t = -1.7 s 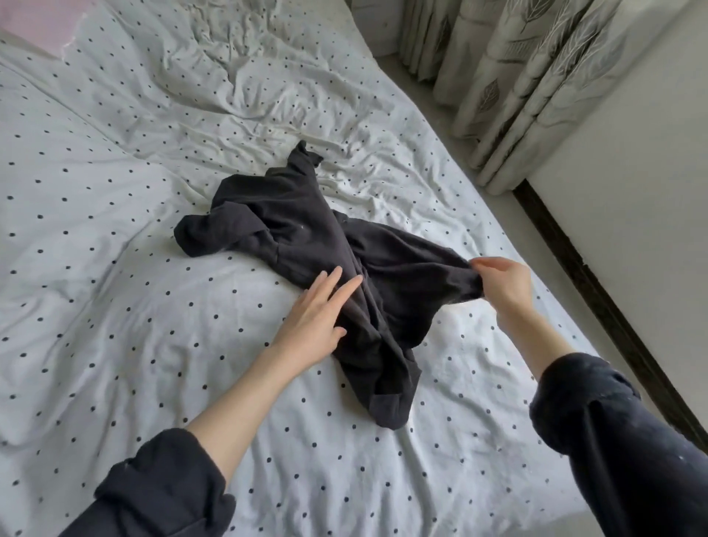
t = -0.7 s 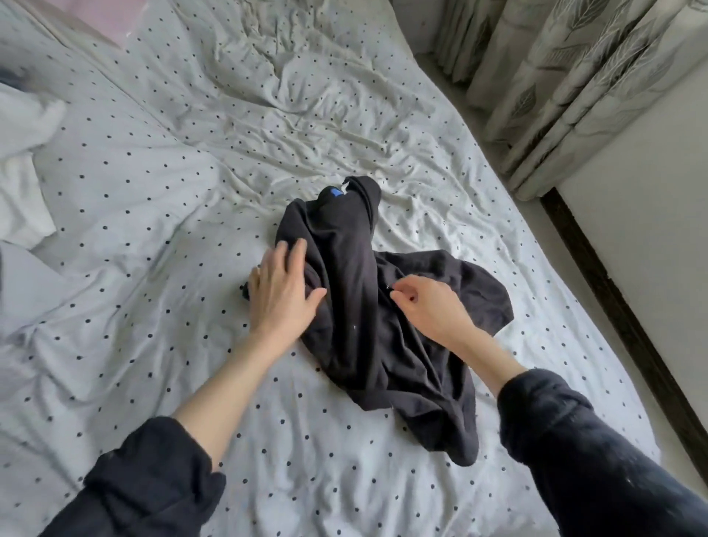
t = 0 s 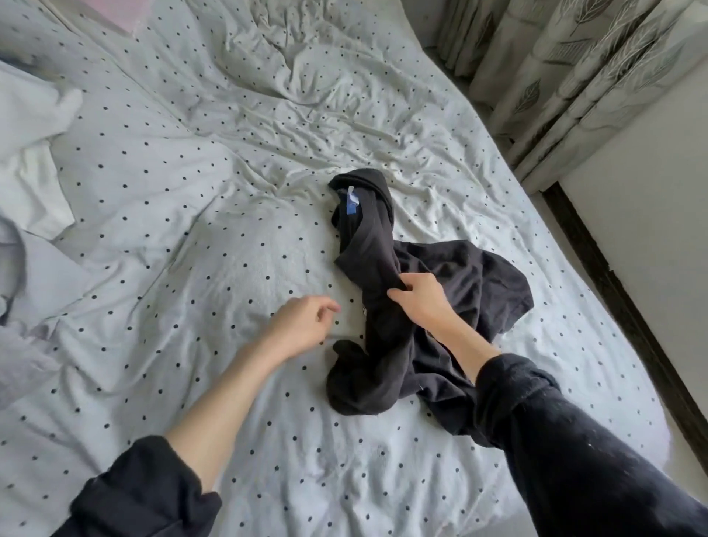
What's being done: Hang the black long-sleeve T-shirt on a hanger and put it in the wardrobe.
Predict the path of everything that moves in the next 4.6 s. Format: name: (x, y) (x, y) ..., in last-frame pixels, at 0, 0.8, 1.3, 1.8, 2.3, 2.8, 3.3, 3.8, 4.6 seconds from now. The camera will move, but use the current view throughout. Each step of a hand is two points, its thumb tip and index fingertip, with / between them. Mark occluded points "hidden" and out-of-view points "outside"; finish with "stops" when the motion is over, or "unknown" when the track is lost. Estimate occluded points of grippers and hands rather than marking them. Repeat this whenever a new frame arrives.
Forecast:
black long-sleeve T-shirt: (415, 332) (439, 325) (626, 499) hidden hidden hidden hidden hidden hidden
left hand: (327, 309)/(339, 304) (404, 298)/(423, 270) outside unknown
right hand: (392, 293)/(392, 297) (459, 334)/(462, 338) outside unknown

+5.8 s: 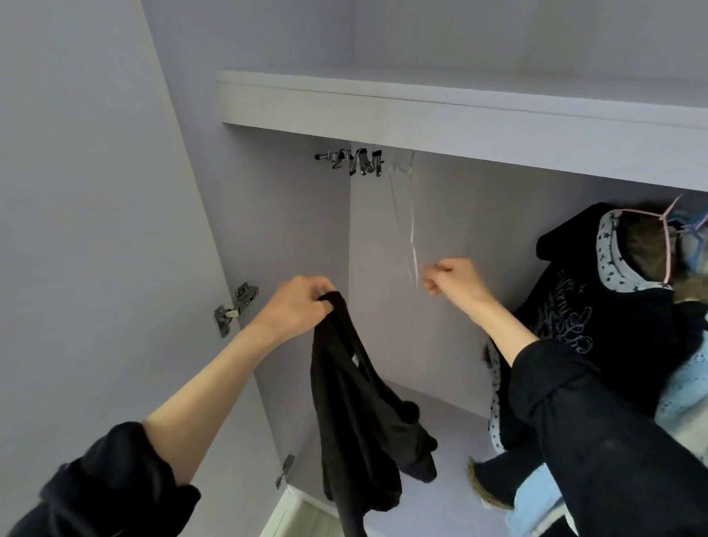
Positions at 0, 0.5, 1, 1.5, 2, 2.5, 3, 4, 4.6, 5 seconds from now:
black long-sleeve T-shirt: (360, 419) (305, 402) (324, 404) (339, 441) (320, 429) (323, 422) (323, 424) (353, 429) (351, 424) (353, 398)
white wire hanger: (409, 221) (417, 217) (440, 264) (430, 319) (411, 293) (361, 309) (385, 324) (382, 306) (366, 269) (343, 258)
left hand: (332, 302)/(342, 304) (301, 310)/(315, 308) (313, 312)/(323, 305) (321, 322)/(324, 322) (314, 311)/(317, 311) (297, 294)/(306, 294) (252, 308)/(255, 302) (305, 331)/(303, 352) (276, 299)/(281, 298) (259, 299)/(263, 297)
right hand: (419, 269)/(422, 281) (422, 236)/(410, 219) (441, 291)/(453, 321) (468, 318)/(458, 335) (448, 303)/(443, 321) (397, 312)/(406, 331) (405, 313)/(414, 343) (386, 284)/(400, 313) (471, 295)/(465, 291) (510, 302)/(501, 294)

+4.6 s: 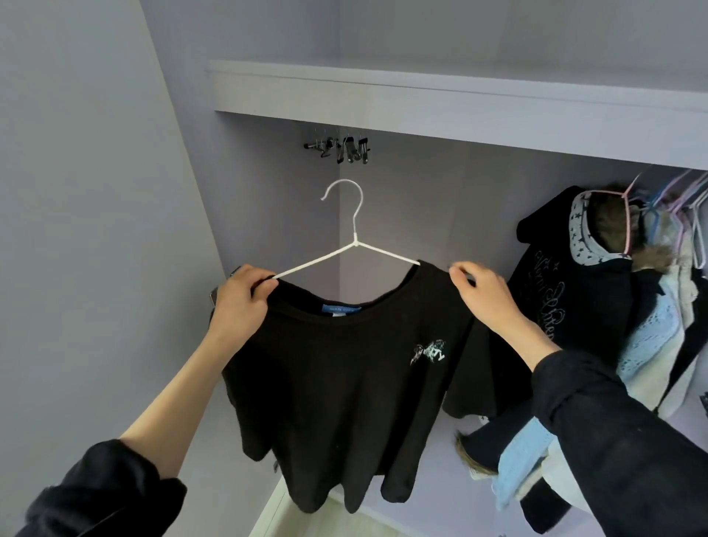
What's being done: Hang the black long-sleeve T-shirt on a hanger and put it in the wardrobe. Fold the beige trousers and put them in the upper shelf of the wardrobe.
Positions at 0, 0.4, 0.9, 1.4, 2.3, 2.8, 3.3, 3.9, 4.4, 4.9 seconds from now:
black long-sleeve T-shirt: (343, 387) (345, 365) (346, 381) (447, 414) (551, 324) (561, 334) (574, 320) (576, 371) hidden hidden
white wire hanger: (354, 249) (333, 239) (378, 266) (455, 276) (589, 204) (630, 210) (615, 207) (615, 207) hidden hidden
left hand: (271, 275)/(275, 276) (254, 277)/(258, 275) (291, 278)/(297, 276) (380, 281)/(390, 249) (441, 200)/(514, 131) (440, 200)/(512, 129) (479, 271)/(505, 215) outside unknown
right hand: (451, 269)/(446, 267) (486, 275)/(479, 269) (423, 286)/(422, 294) (501, 309)/(491, 313) (585, 219)/(577, 210) (628, 235)/(625, 234) (606, 257)/(612, 242) outside unknown

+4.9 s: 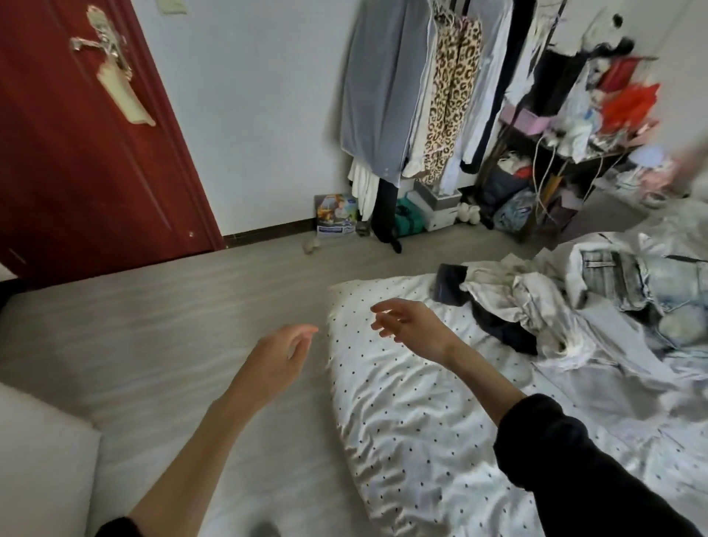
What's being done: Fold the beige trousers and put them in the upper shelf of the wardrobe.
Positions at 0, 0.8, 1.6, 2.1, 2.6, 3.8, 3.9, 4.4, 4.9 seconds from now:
left hand: (306, 339)/(317, 331) (374, 150)/(384, 153) (535, 136)/(541, 143) (615, 177)/(618, 187) (678, 224)/(679, 235) outside outside outside outside
right hand: (378, 314)/(371, 311) (418, 166)/(419, 166) (555, 152)/(558, 155) (635, 191)/(638, 197) (707, 240)/outside outside outside outside outside

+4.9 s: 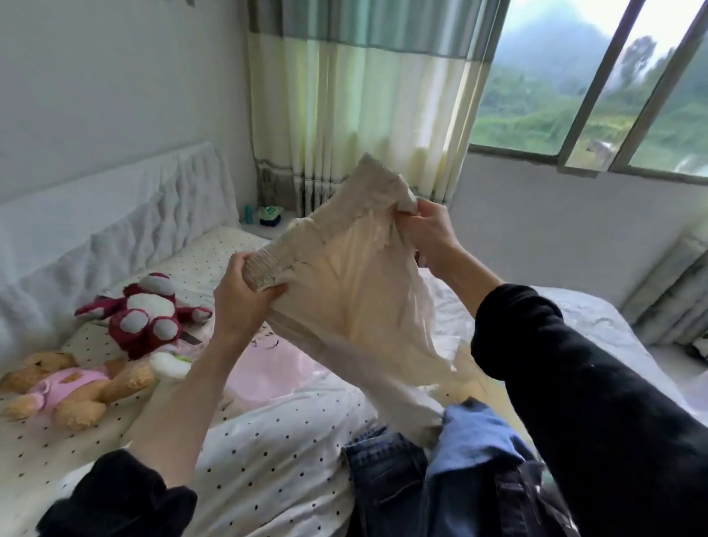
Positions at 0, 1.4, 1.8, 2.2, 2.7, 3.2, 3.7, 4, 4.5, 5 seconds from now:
beige trousers: (360, 299) (385, 346) (366, 369) (337, 398) (273, 382) (263, 382) (289, 390) (311, 399) (346, 358) (334, 357)
left hand: (296, 281)/(263, 256) (353, 290)/(312, 239) (385, 247)/(371, 234) (317, 253)/(303, 248) (158, 249)/(139, 250) (192, 355)/(194, 342) (315, 439)/(310, 429) (276, 389)/(275, 389) (347, 356)/(341, 346) (294, 340)/(302, 336)
right hand: (395, 220)/(391, 220) (477, 224)/(459, 210) (427, 249)/(423, 259) (433, 385)/(428, 365) (382, 323)/(388, 343) (299, 335)/(303, 319) (378, 415)/(359, 385) (381, 414)/(391, 412) (402, 329)/(400, 322) (411, 352)/(409, 351)

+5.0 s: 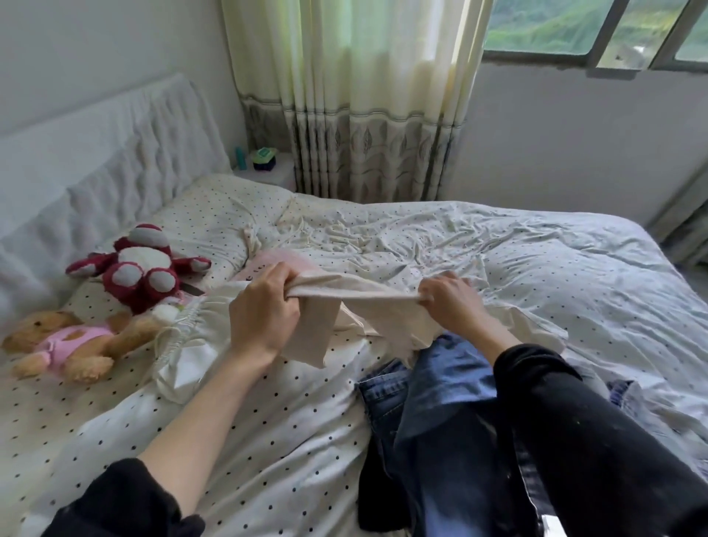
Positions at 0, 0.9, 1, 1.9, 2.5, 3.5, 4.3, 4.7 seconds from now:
beige trousers: (337, 301) (369, 355) (367, 356) (384, 368) (411, 370) (424, 325) (414, 350) (398, 367)
left hand: (287, 284)/(295, 278) (395, 431)/(409, 417) (408, 414)/(415, 405) (480, 418)/(489, 388) (490, 365)/(487, 336) (453, 281)/(457, 276) (443, 313)/(457, 307) (426, 325)/(440, 316)
right hand: (423, 290)/(421, 289) (609, 422)/(595, 408) (628, 400)/(606, 383) (683, 450)/(650, 412) (607, 359)/(605, 351) (593, 281)/(604, 287) (579, 334)/(571, 329) (548, 339)/(543, 335)

